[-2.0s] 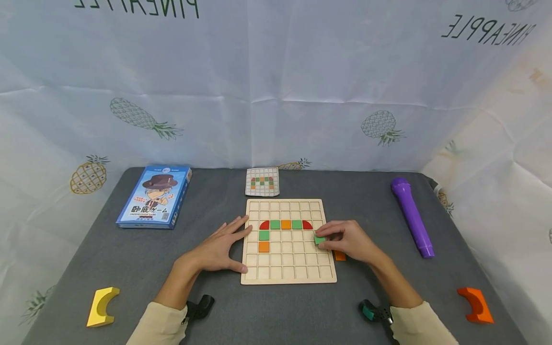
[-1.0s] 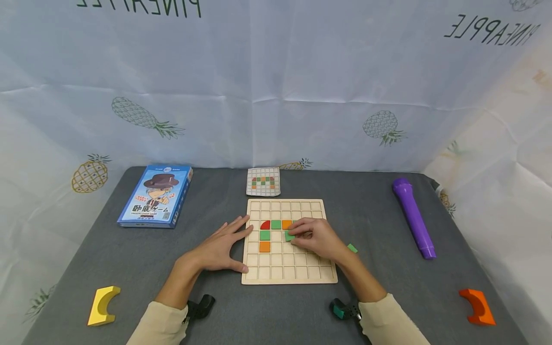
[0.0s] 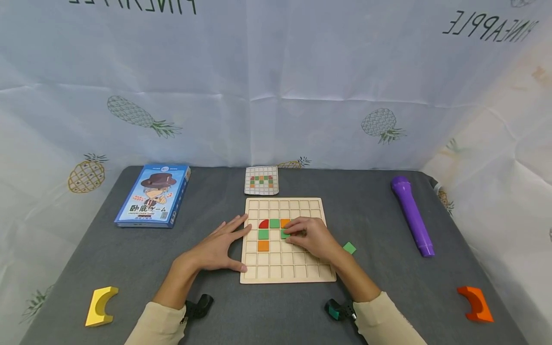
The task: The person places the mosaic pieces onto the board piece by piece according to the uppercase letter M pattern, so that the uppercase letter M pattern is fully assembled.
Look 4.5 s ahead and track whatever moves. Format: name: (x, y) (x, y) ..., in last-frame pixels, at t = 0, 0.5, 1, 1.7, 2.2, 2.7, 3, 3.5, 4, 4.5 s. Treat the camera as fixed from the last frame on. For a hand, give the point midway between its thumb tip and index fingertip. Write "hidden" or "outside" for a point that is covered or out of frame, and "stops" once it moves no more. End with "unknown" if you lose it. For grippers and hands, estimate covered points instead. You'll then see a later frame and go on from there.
right hand: (284, 239) (284, 241) (284, 241) (297, 239) (332, 237) (347, 246) (349, 250) (349, 254) (348, 255) (351, 249)

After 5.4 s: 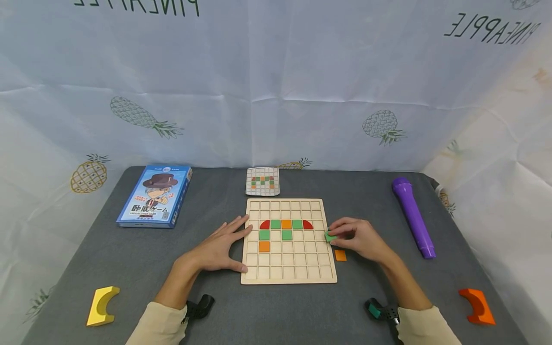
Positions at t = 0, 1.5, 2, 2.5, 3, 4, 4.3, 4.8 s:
green square mosaic tile: (331, 237) (309, 235) stops
right hand: (331, 242) (309, 241) (309, 241) (309, 242) (309, 242) (336, 243) (341, 251) (340, 259)

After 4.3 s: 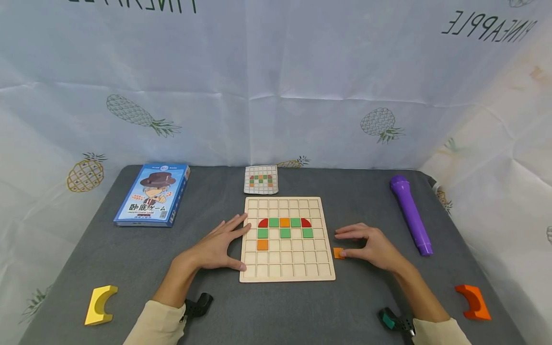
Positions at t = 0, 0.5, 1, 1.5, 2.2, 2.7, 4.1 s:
orange square mosaic tile: (339, 253) (339, 253) (339, 253) (338, 253) (339, 243) (329, 242) (309, 244)
right hand: (340, 248) (338, 257) (338, 259) (339, 260) (339, 250) (331, 248) (309, 251)

